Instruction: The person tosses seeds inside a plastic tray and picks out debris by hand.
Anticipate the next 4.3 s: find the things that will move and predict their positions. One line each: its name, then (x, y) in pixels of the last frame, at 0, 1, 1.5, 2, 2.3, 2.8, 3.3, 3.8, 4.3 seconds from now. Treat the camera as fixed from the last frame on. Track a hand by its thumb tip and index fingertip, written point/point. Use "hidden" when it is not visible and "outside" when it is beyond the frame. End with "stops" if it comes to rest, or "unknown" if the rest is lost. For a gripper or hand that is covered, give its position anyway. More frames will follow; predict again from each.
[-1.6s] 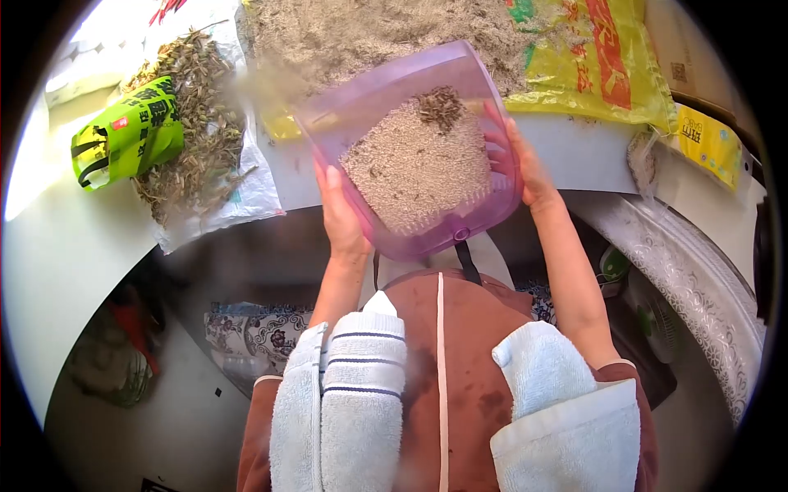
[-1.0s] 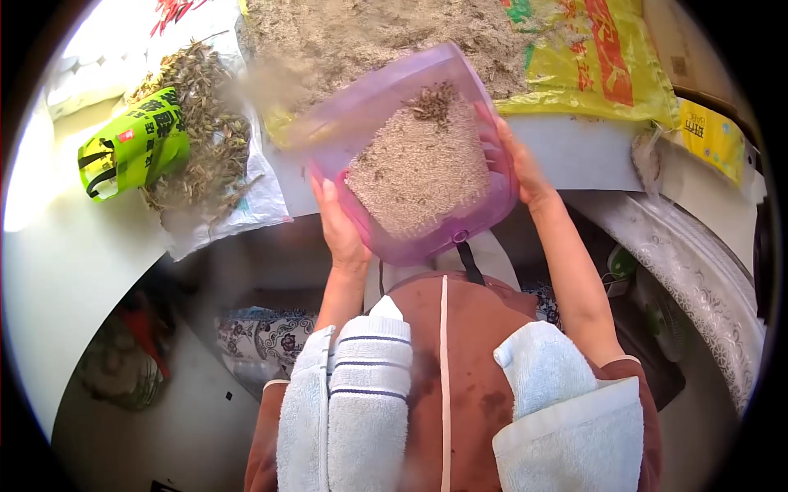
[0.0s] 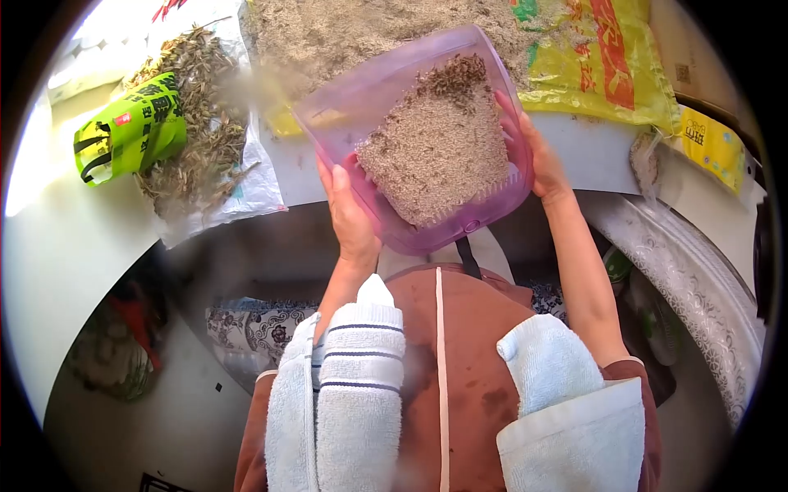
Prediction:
translucent purple plastic tray with seeds: (421, 140) (393, 151) (403, 148) (415, 139) (373, 153) (387, 147) (413, 140) stops
clump of dark brown plant debris: (454, 77) (401, 121) (402, 128) (414, 117) (420, 119) (413, 119) (430, 122) (449, 118) (442, 111)
left hand: (333, 169)/(316, 143) (307, 166)/(307, 140) (323, 158)/(318, 133) (336, 149)/(329, 126) (288, 166)/(291, 144) (303, 152)/(309, 129) (336, 149)/(329, 127) (334, 151)/(326, 130) (341, 150)/(330, 127)
right hand: (519, 114)/(493, 98) (491, 131)/(475, 117) (496, 133)/(479, 117) (509, 117)/(489, 104) (456, 141)/(449, 122) (475, 121)/(462, 106) (505, 121)/(487, 108) (504, 118)/(483, 105) (509, 115)/(490, 101)

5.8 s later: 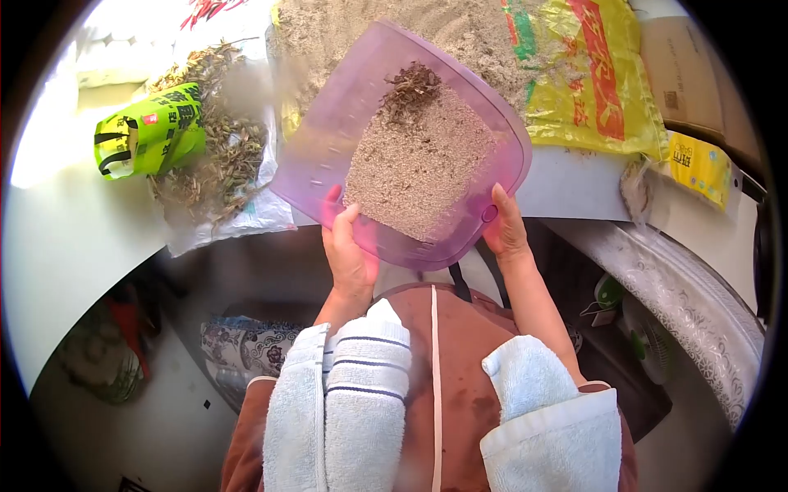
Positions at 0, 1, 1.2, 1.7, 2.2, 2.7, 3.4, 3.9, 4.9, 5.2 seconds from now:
translucent purple plastic tray with seeds: (404, 150) (470, 198) (486, 205) (492, 224) (485, 245) (448, 301) (438, 345) (452, 352) (500, 347) (496, 347)
clump of dark brown plant debris: (412, 91) (461, 137) (472, 149) (478, 177) (461, 198) (414, 271) (410, 326) (430, 339) (475, 356) (479, 348)
left hand: (352, 207)/(340, 182) (464, 133)/(478, 120) (451, 137)/(465, 128) (459, 192)/(471, 182) (440, 228)/(452, 220) (405, 254)/(420, 246) (399, 334)/(407, 332) (422, 330)/(423, 327) (458, 369)/(463, 367) (469, 354)/(473, 353)
right hand: (496, 185)/(482, 160) (564, 210)/(539, 168) (579, 217)/(554, 174) (583, 226)/(554, 181) (575, 247)/(550, 203) (535, 313)/(519, 256) (507, 368)/(503, 319) (518, 370)/(513, 326) (559, 363)/(551, 328) (554, 364)/(549, 324)

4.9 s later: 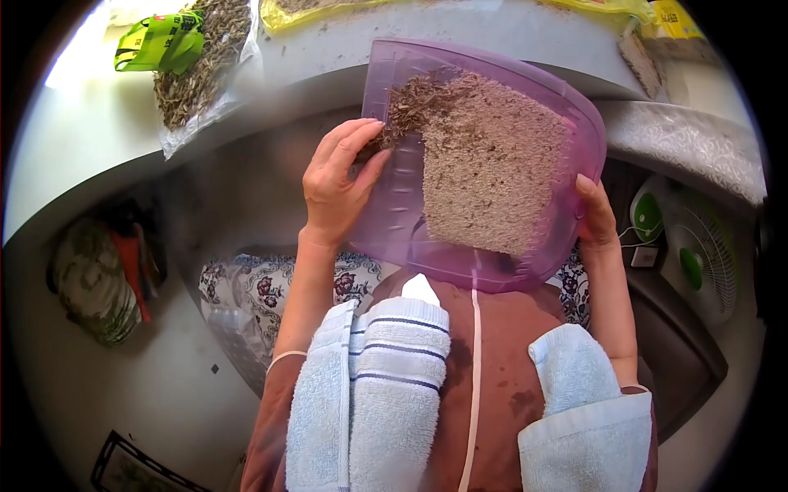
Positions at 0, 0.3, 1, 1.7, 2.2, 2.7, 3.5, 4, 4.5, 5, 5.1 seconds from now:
translucent purple plastic tray with seeds: (475, 164) (470, 164) (458, 159) (461, 159) (464, 169) (458, 175) stops
clump of dark brown plant debris: (401, 113) (410, 106) (388, 108) (393, 107) (402, 117) (393, 124) (387, 130) (380, 129) (391, 126) stops
left hand: (385, 151)/(379, 124) (401, 128)/(396, 106) (354, 144)/(345, 124) (333, 148)/(323, 130) (346, 118)/(329, 96) (365, 116)/(364, 106) (333, 130)/(321, 116) (358, 135)/(339, 124) (350, 132)/(345, 111) (333, 125)/(347, 115) (327, 130)/(343, 115)
right hand: (580, 178)/(556, 143) (572, 177)/(550, 135) (565, 170)/(540, 140) (567, 169)/(542, 139) (566, 173)/(541, 138) (558, 182)/(535, 143) (553, 185)/(531, 145) (556, 189)/(532, 146) (558, 195)/(533, 152) stops

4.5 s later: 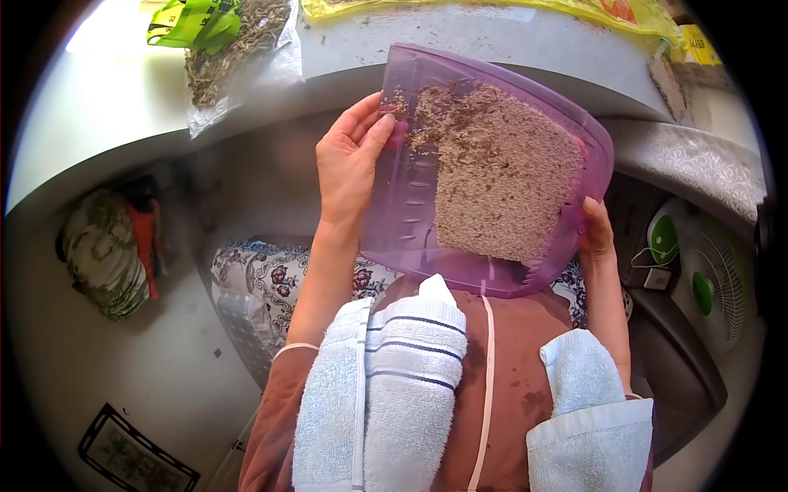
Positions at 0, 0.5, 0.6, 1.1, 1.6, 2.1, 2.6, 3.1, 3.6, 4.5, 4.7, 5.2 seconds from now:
translucent purple plastic tray with seeds: (486, 171) (488, 172) (488, 172) (489, 170) (488, 172) (485, 178) (488, 169) (460, 98) (428, 109) (395, 134) (444, 124) (430, 134)
clump of dark brown plant debris: (431, 116) (433, 117) (433, 117) (434, 116) (436, 117) (457, 124) (435, 110) (460, 37) (482, 82) (436, 100) (460, 106) (479, 103)
left hand: (390, 116)/(386, 97) (373, 109)/(387, 101) (367, 113)/(383, 102) (356, 128)/(360, 113) (358, 125)/(350, 109) (447, 136)/(451, 108) (402, 139)/(408, 109) (397, 168)/(398, 135) (350, 132)/(360, 106) (323, 137)/(337, 118) (370, 122)/(368, 105) (346, 133)/(354, 122)
right hand: (587, 202)/(564, 160) (589, 201)/(565, 159) (589, 202)/(565, 159) (592, 198)/(566, 156) (589, 197)/(566, 157) (585, 192)/(559, 153) (587, 190)/(562, 155) (608, 145)/(577, 102) (510, 110)/(520, 53) (466, 134)/(480, 85) (527, 116)/(520, 77) (506, 115)/(506, 89)

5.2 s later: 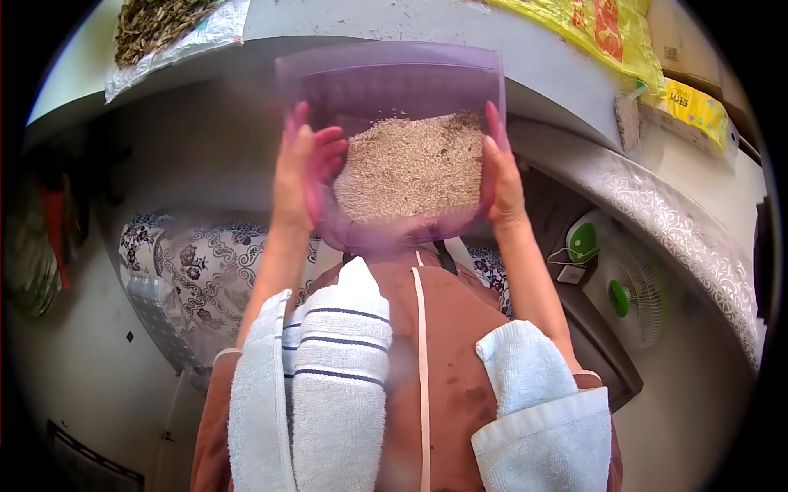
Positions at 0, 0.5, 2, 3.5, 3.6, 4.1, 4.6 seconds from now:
translucent purple plastic tray with seeds: (396, 144) (384, 140) (359, 135) (387, 77) (402, 82) (430, 167) (434, 180)
clump of dark brown plant debris: (461, 123) (414, 107) (422, 71) outside outside (393, 56) (388, 82)
left hand: (300, 130)/(306, 111) (293, 134)/(298, 111) (249, 159)/(258, 132) (329, 161)/(305, 128) (337, 166)/(319, 136) (370, 68)/(399, 33) (369, 67)/(376, 53)
right hand: (484, 140)/(486, 107) (493, 122)/(474, 100) (461, 103)/(435, 81) (523, 106)/(486, 86) (533, 109)/(497, 86) (562, 166)/(525, 137) (565, 191)/(526, 154)

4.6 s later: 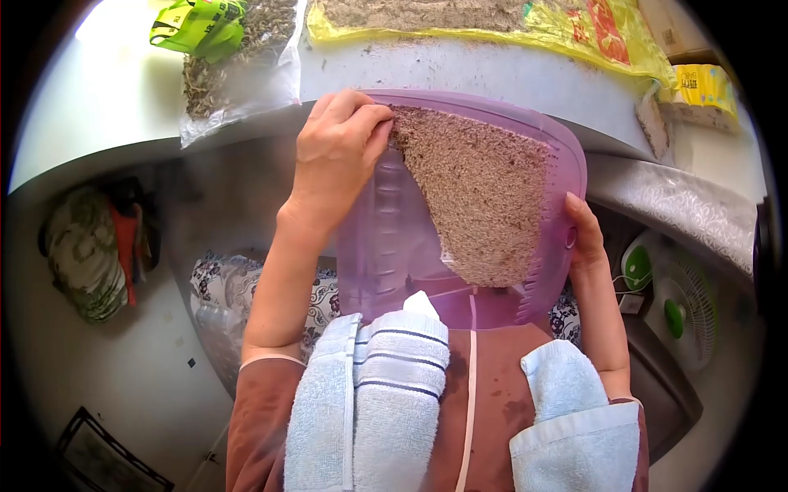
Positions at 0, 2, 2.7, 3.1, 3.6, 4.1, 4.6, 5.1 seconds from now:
clump of dark brown plant debris: (400, 133) (391, 148) (373, 161) (370, 163) (356, 170) (347, 175) (348, 181) (339, 184)
left hand: (386, 124)/(388, 113) (381, 166)/(380, 154) (392, 171)/(337, 123) (345, 140)/(351, 125) (348, 149)/(353, 129) (331, 162)/(345, 144) (358, 189)/(349, 160) (327, 181)/(326, 158)

